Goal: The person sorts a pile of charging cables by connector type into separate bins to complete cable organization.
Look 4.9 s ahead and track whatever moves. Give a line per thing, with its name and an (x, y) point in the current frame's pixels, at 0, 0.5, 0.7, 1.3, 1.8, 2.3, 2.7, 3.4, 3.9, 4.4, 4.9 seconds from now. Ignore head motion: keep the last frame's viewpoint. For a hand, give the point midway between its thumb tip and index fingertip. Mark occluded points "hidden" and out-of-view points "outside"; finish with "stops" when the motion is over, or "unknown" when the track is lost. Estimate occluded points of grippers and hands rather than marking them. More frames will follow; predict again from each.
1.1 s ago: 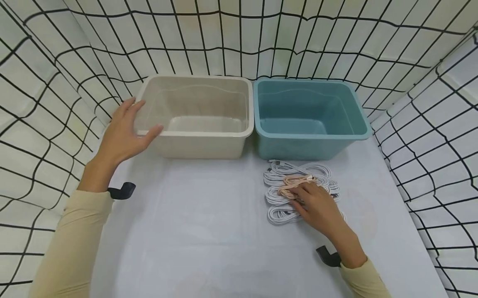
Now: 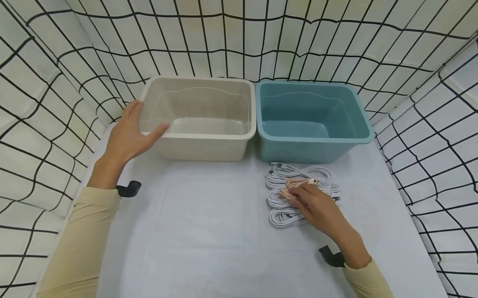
pale pink coiled cable: (294, 191) (286, 177) (280, 169) (260, 138) (242, 115) (219, 107) hidden hidden hidden hidden hidden
right hand: (282, 196) (277, 180) (271, 171) (252, 140) (231, 119) (208, 104) (225, 116) (267, 164) (283, 194) (283, 192) (282, 190)

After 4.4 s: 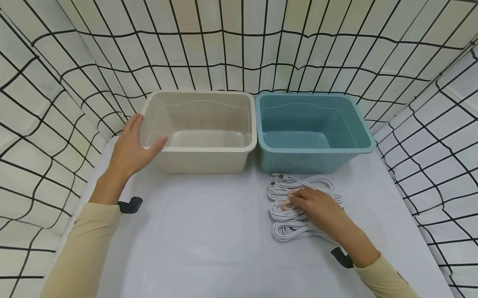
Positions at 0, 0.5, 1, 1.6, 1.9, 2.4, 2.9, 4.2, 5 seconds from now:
pink coiled cable: (292, 204) (292, 202) (291, 202) (291, 202) (291, 201) (291, 202) (293, 197) (250, 133) (225, 116)
right hand: (285, 202) (284, 200) (285, 201) (285, 200) (285, 200) (283, 200) (283, 198) (243, 137) (217, 119)

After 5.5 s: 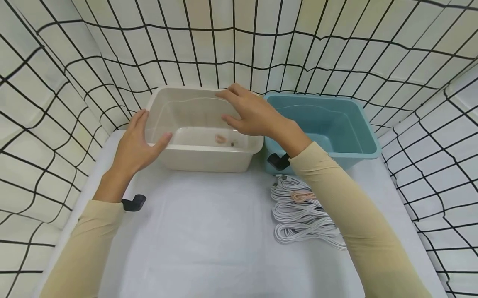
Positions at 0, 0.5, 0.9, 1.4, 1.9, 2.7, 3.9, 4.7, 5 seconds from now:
pink coiled cable: (305, 197) (305, 197) (303, 197) (300, 197) (302, 197) (303, 196) (298, 175) (276, 145) (266, 133)
right hand: (211, 109) (238, 135) (265, 168) (286, 190) (293, 195) (293, 196) (290, 175) (267, 147) (256, 136)

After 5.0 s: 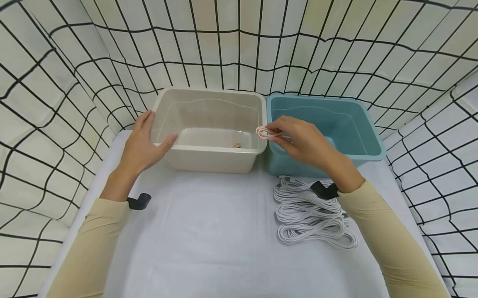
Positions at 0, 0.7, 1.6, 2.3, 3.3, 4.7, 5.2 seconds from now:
pink coiled cable: (270, 133) (248, 122) (241, 132) stops
right hand: (260, 137) (238, 124) (248, 132) (282, 173) (293, 194) (293, 198) (294, 198)

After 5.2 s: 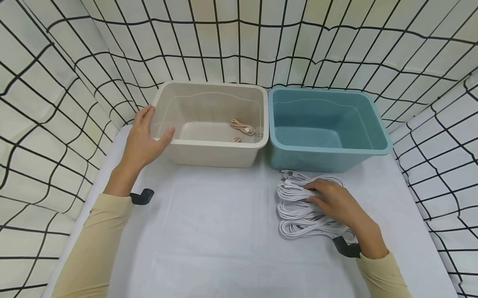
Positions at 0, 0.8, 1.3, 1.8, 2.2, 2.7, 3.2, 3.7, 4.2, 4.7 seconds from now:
white coiled cable: (306, 191) (308, 177) (310, 159) (315, 139) (315, 126) (317, 112) (314, 100) (300, 141) stops
right hand: (296, 193) (300, 180) (305, 161) (311, 142) (311, 128) (312, 114) (312, 100) (306, 107) (309, 131) (309, 163)

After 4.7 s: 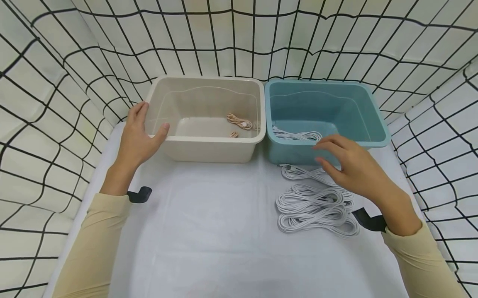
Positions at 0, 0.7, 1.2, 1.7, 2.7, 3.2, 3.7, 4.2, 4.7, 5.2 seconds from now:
white coiled cable: (309, 202) (309, 202) (309, 203) (308, 202) (308, 204) (310, 198) (310, 193) (310, 182) (312, 170) (314, 150)
right hand: (306, 158) (296, 192) (297, 202) (295, 202) (295, 204) (298, 200) (298, 193) (301, 185) (305, 172) (309, 153)

